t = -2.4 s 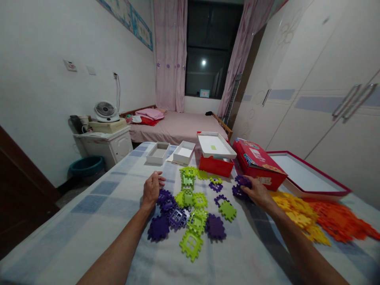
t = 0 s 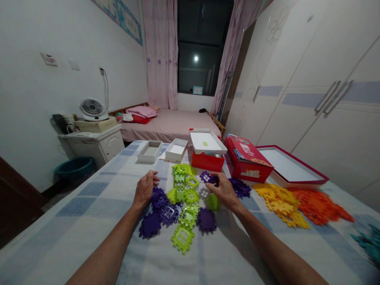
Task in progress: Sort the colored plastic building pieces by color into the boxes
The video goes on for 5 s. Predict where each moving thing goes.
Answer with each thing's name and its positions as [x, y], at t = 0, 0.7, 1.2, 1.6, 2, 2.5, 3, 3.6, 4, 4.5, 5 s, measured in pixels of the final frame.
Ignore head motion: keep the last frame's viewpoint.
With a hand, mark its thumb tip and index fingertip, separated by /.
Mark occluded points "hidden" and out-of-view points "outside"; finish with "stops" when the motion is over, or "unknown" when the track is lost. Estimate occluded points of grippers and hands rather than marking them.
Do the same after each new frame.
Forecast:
bunch of lime green pieces: [183, 184] [183, 184] [183, 184] [183, 184] [183, 184] [183, 184] [184, 177] [190, 180] stops
lime green square piece: [213, 201] [205, 199] hidden hidden hidden hidden hidden hidden hidden hidden hidden
purple frame pieces: [207, 177] [226, 179] hidden hidden hidden hidden hidden hidden hidden hidden hidden
purple square pieces: [206, 220] [206, 220] [204, 217] [207, 210] [211, 189] [234, 189] [234, 189] [234, 189] [234, 189] [234, 189] hidden
bunch of purple gear pieces: [154, 212] [154, 212] [154, 212] [154, 212] [154, 212] [154, 212] [154, 212] [150, 213] [152, 208] [154, 202] [225, 175]
left hand: [152, 169]/[158, 174] [152, 170]/[159, 174] [153, 170]/[160, 175] [152, 169]/[159, 174] [152, 169]/[159, 174] [151, 169]/[159, 174] [153, 169]/[160, 174] [146, 168]/[150, 167] [145, 168]/[151, 169] stops
right hand: [210, 182]/[212, 174] [213, 203]/[205, 191] [203, 219]/[202, 205] [205, 206]/[209, 209] [211, 182]/[212, 187] [203, 193]/[199, 185] [189, 192]/[185, 188] [148, 230]/[152, 197] [148, 224]/[153, 192] [153, 208]/[151, 191] [222, 172]/[226, 164]

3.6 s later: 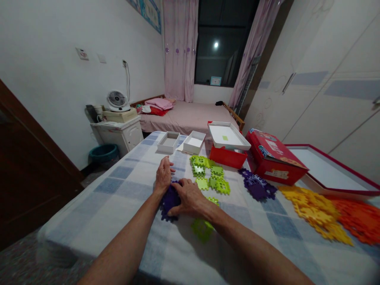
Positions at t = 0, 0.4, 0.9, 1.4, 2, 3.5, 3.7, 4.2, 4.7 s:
bunch of purple gear pieces: [170, 201] [172, 196] [175, 192] [249, 173] [254, 184] hidden hidden hidden hidden
purple window pieces: [194, 207] [194, 207] [194, 207] [194, 207] [193, 216] [246, 172] [250, 179] [249, 176] [249, 176]
purple gear wheel piece: hidden [168, 216] [168, 216] [168, 216] [168, 216] [244, 174] hidden hidden hidden
left hand: [167, 158]/[170, 157] [166, 158]/[170, 159] [166, 157]/[171, 160] [166, 158]/[171, 160] [166, 157]/[172, 161] [167, 158]/[173, 162] [168, 158]/[173, 163] [178, 166]/[178, 168] [204, 154]/[202, 154]
right hand: [168, 216]/[171, 186] [169, 211]/[172, 181] [174, 197]/[172, 180] [245, 169]/[250, 162] [195, 216]/[196, 196] [243, 175]/[241, 165] [252, 173]/[249, 164] [247, 185]/[240, 179] [245, 187]/[240, 179]

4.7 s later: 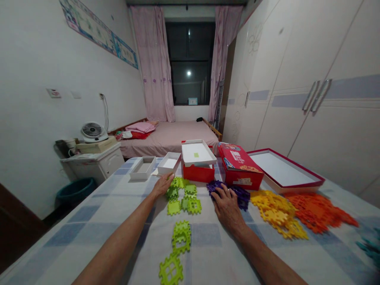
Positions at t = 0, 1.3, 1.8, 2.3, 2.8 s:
bunch of lime green pieces: [182, 196] [188, 207] [191, 221] stops
left hand: [176, 175]/[176, 175] [196, 194]/[194, 186] [201, 211]/[203, 205] [189, 233]/[194, 214] [178, 198]/[176, 188]
right hand: [216, 201]/[211, 194] [216, 202]/[211, 196] [216, 204]/[211, 197] [211, 205]/[205, 196] [207, 204]/[203, 201]

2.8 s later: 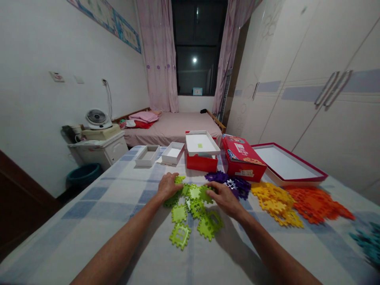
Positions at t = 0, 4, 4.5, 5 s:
bunch of orange pieces: [318, 205] hidden [306, 204] [306, 206]

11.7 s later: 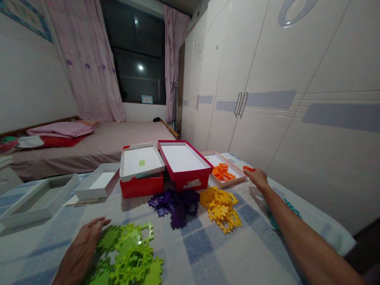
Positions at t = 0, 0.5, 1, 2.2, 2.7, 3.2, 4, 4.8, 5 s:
magenta box lid: [184, 158] [184, 158] [184, 158] [237, 137] [238, 150] [238, 162] [258, 168] stops
shallow pale pink box: [223, 169] [223, 168] [238, 167] [235, 173] [235, 173] [235, 173] [235, 173] [235, 173] hidden
red printed box with hinged lid: [189, 180] [189, 180] [189, 180] [189, 180] [189, 180] [189, 180] [188, 167] [206, 163] [210, 162]
right hand: [244, 170]/[250, 172] [220, 184]/[222, 187] [236, 179]/[238, 186] [247, 154]/[245, 159] unknown

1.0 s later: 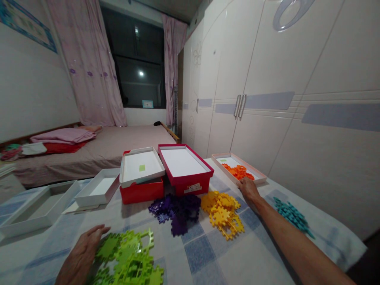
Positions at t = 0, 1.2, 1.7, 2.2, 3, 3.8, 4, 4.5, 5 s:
magenta box lid: [184, 162] [237, 140] [238, 153] [239, 165] [259, 171] stops
shallow pale pink box: [239, 169] [233, 178] [233, 178] [233, 178] [233, 178] [233, 178] hidden hidden hidden
red printed box with hinged lid: [189, 185] [189, 185] [189, 185] [189, 185] [189, 171] [207, 166] [211, 165] [216, 166] [221, 167]
right hand: [238, 182]/[239, 189] [247, 156]/[245, 161] unknown

